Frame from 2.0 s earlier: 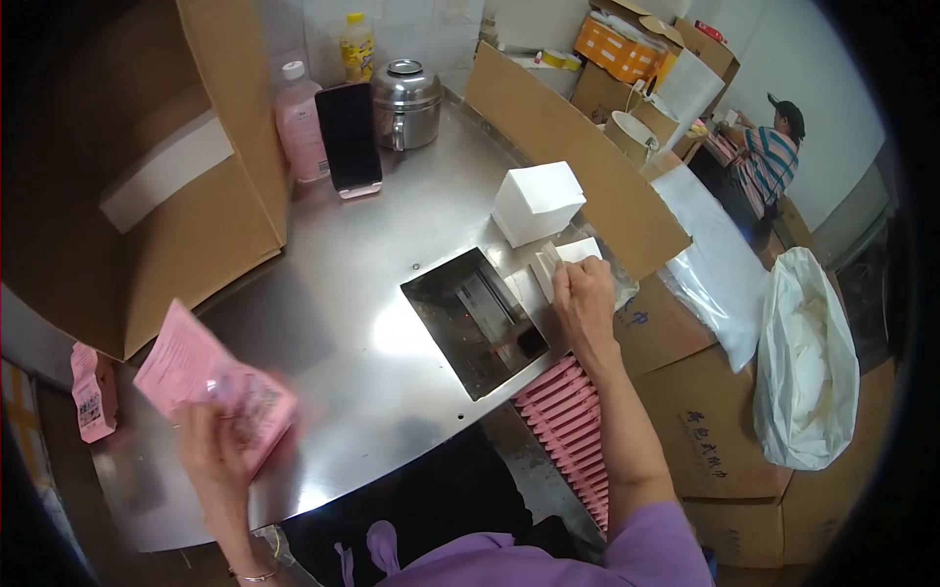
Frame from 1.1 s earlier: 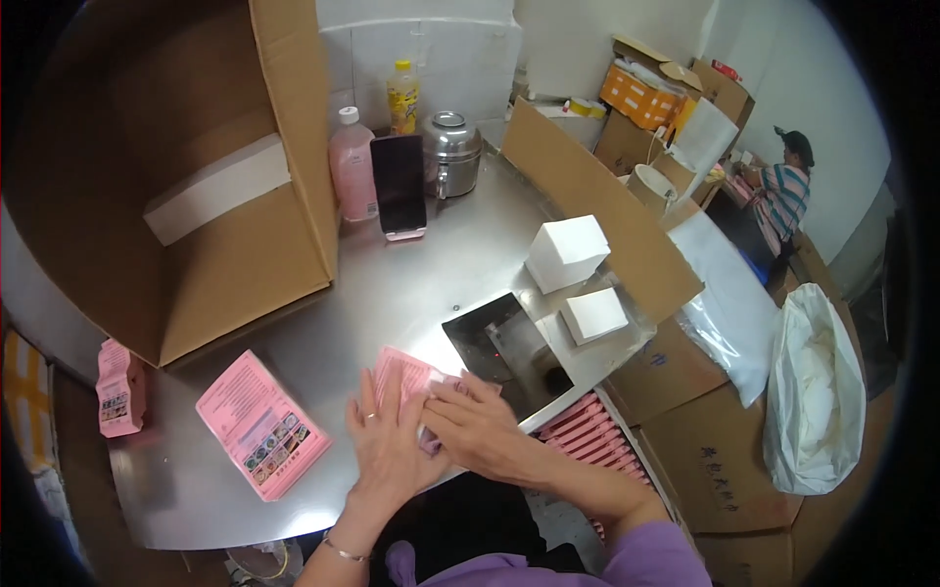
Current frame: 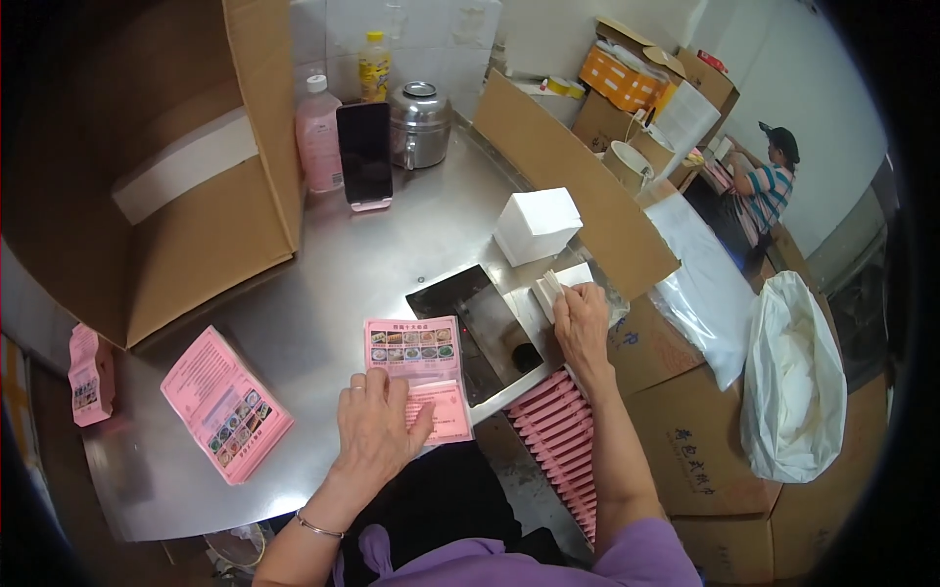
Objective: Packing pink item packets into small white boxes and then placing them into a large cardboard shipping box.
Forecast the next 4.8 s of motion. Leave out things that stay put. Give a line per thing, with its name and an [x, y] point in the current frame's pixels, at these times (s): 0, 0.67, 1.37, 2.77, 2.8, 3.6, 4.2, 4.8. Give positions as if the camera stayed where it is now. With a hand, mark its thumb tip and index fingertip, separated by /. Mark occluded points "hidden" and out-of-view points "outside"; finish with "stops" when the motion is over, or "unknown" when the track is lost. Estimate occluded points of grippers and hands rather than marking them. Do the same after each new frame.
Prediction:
pink printed wrapper: [417, 379] [419, 336] [496, 335] hidden hidden hidden hidden hidden
pink printed wrapper: [223, 404] [223, 404] [229, 380] [390, 385] [390, 386] [397, 389] [415, 394] [455, 352]
bunch of folded white tissues: hidden [566, 297] hidden [569, 276] [580, 269] [517, 217] [400, 440] hidden
left hand: [425, 411]/[402, 391] [414, 428]/[404, 365] [258, 422]/[253, 411] [396, 426]/[366, 389] [400, 426]/[370, 390] [408, 420]/[381, 393] [394, 441]/[381, 388] [322, 456]/[324, 437]
right hand: [562, 298]/[559, 290] [419, 350]/[414, 330] [556, 299]/[559, 301] [567, 293]/[567, 296] [590, 276]/[586, 281] [522, 223]/[529, 217] [425, 478]/[407, 464] [474, 315]/[478, 321]

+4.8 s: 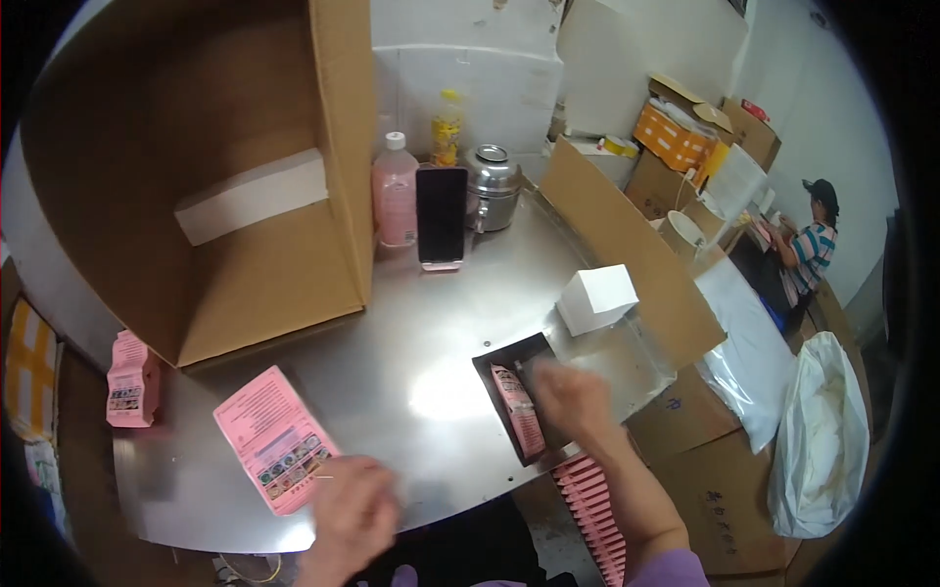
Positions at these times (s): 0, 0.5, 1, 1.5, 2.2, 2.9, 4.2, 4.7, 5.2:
pink printed wrapper: [519, 411] [556, 402] hidden hidden hidden hidden hidden hidden hidden
pink printed wrapper: [276, 439] [272, 428] [419, 435] [471, 419] [466, 439] [532, 393] hidden hidden hidden
tall stack of white tissues: [596, 298] [609, 332] [613, 347] stops
left hand: [380, 498]/[387, 481] [280, 460]/[282, 447] [426, 465]/[422, 458] [487, 482]/[471, 426] [471, 478]/[454, 446] [461, 514]/[467, 476] [463, 230]/[401, 169] [346, 466]/[333, 428] [272, 448]/[268, 440]
right hand: [541, 378]/[543, 384] [594, 346]/[612, 322] [622, 349]/[623, 331] [476, 442]/[477, 425] [627, 354]/[628, 333] [530, 404]/[531, 398] [588, 370]/[603, 329] [603, 361]/[613, 335] [619, 352]/[619, 345]

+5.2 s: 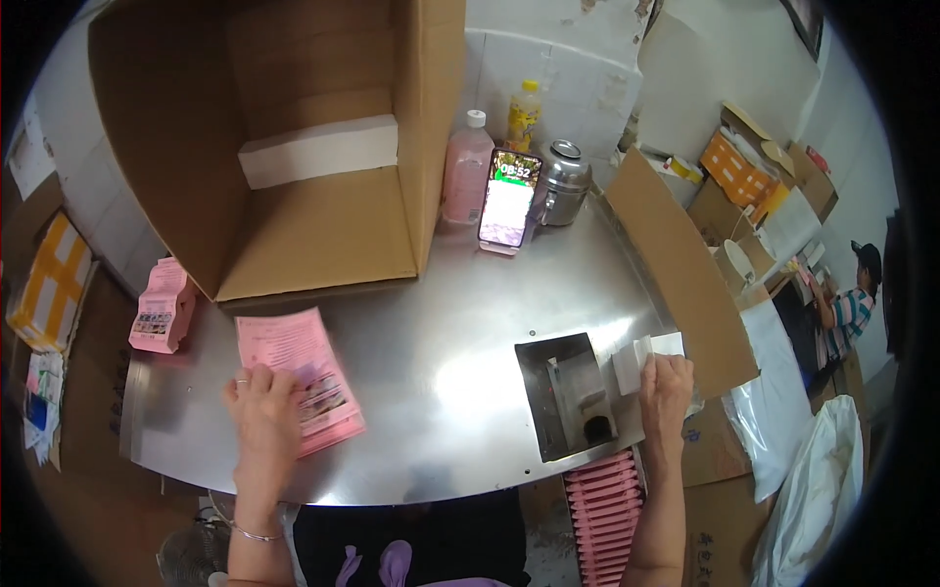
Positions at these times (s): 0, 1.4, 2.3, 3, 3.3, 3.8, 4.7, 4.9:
pink printed wrapper: [300, 380] [481, 429] [494, 427] [501, 429] [501, 429] [502, 428] [496, 426] [489, 428]
left hand: [291, 396]/[289, 387] [506, 470]/[484, 421] [511, 476]/[483, 428] [503, 467]/[476, 424] [502, 467]/[478, 425] [500, 463]/[478, 423] [496, 461]/[474, 431] [493, 460]/[469, 433]

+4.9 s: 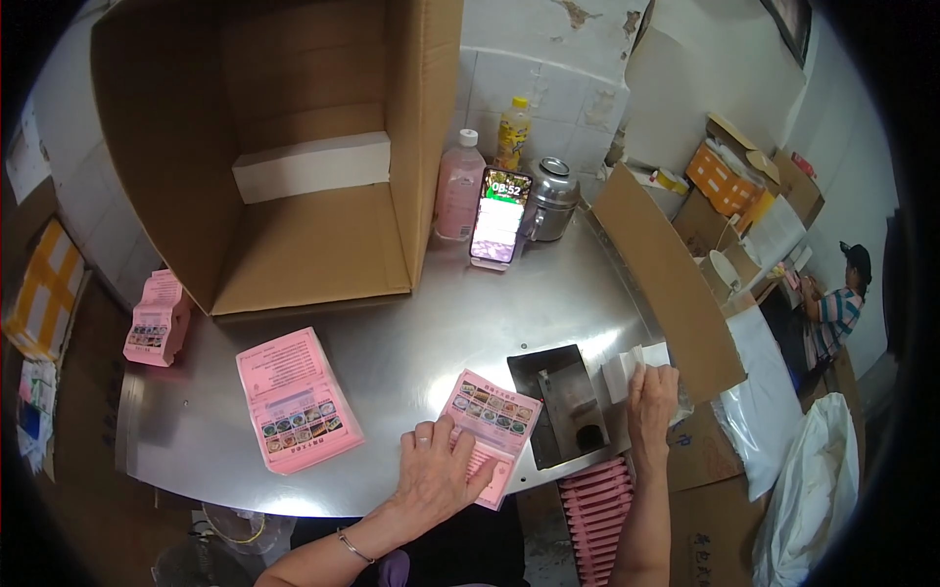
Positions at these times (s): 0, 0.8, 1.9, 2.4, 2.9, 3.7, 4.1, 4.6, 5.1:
pink printed wrapper: [485, 436] [465, 436] [576, 412] hidden hidden hidden hidden hidden hidden
pink printed wrapper: [297, 399] [297, 399] [297, 399] [438, 418] [471, 415] [472, 437] [477, 439] [476, 440] [471, 446]
left hand: [490, 466]/[465, 441] [469, 465]/[459, 440] [284, 411]/[274, 387] [422, 451]/[425, 432] [461, 467]/[455, 406] [478, 469]/[462, 421] [477, 472]/[458, 425] [472, 464]/[455, 422] [466, 467]/[453, 423]
right hand: [641, 369]/[644, 380] [624, 379]/[636, 355] [613, 376]/[629, 364] [622, 371]/[628, 354] [467, 429]/[468, 412] [618, 370]/[621, 372] stops

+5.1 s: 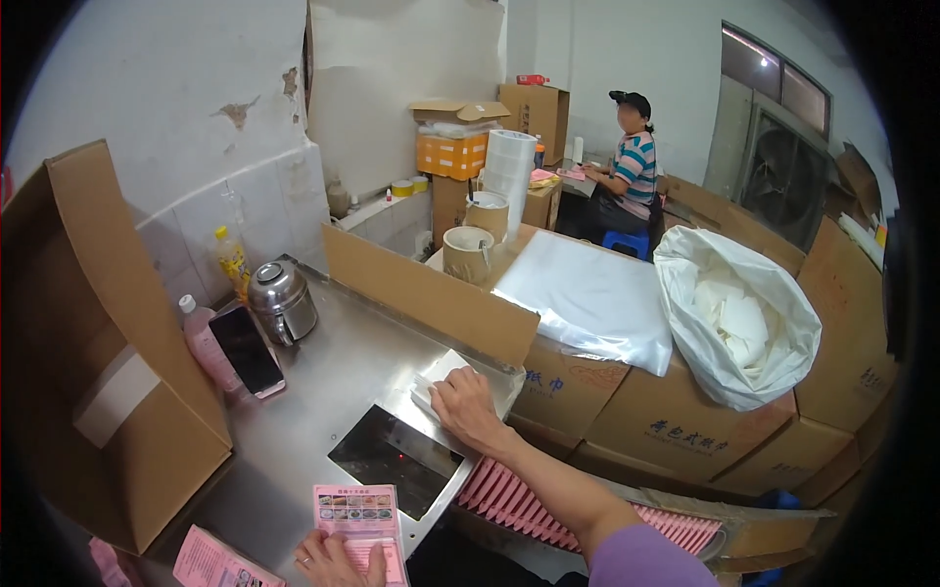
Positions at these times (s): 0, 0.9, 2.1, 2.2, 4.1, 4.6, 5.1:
pink printed wrapper: [360, 536] [357, 537] [351, 536] [350, 537] [361, 539] [361, 529] [379, 467]
bunch of folded white tissues: [429, 384] [432, 385] [422, 388] [422, 388] [352, 503] [364, 571] hidden
left hand: [378, 550]/[337, 528] [376, 547]/[335, 534] [379, 549]/[341, 538] [377, 550]/[339, 538] [376, 552]/[348, 539] [370, 569]/[343, 538] [391, 580]/[362, 546]
right hand: [433, 394]/[439, 394] [439, 398]/[441, 388] [437, 391]/[444, 389] [432, 392]/[440, 389] [367, 524]/[343, 513] [394, 579]/[361, 569] [375, 475]/[376, 467]

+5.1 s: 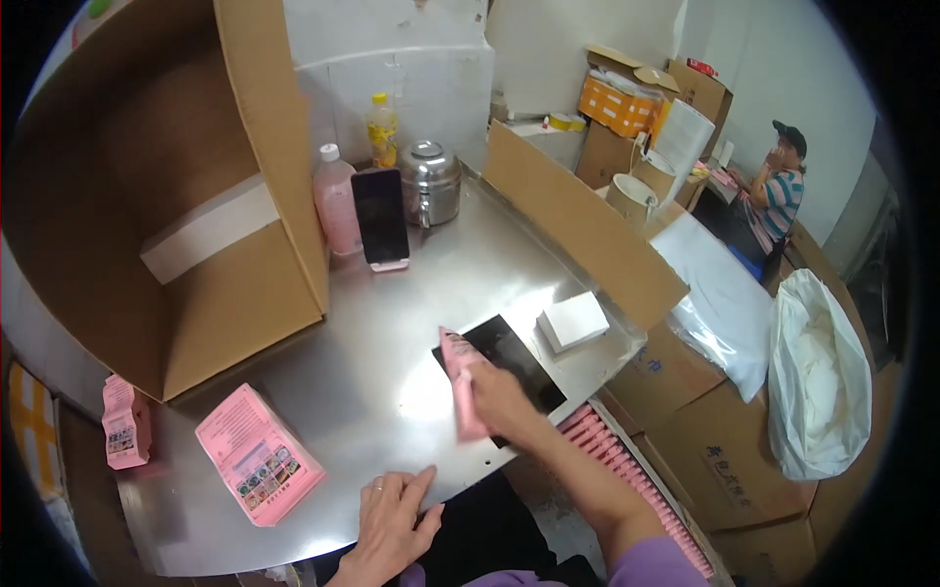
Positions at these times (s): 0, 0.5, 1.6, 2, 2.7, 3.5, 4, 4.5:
pink printed wrapper: [466, 383] [520, 379] hidden hidden hidden hidden hidden hidden
pink printed wrapper: [258, 453] [262, 448] [253, 440] [249, 417] [255, 430] [251, 447] [254, 432] [435, 430]
bunch of folded white tissues: hidden [555, 327] [548, 321] [544, 324] [551, 322] [550, 325] [550, 326] [431, 452]
left hand: [435, 504]/[426, 461] [253, 481]/[241, 454] [259, 462]/[243, 446] [249, 451]/[232, 430] [242, 454]/[243, 439] [268, 471]/[241, 442] [271, 471]/[269, 467] [444, 483]/[436, 449]
right hand: [460, 390]/[464, 381] [560, 332]/[566, 326] [547, 337]/[557, 335] [545, 347]/[553, 340] [547, 338]/[558, 340] [548, 338]/[554, 340] [559, 335]/[564, 335] [458, 475]/[436, 447]

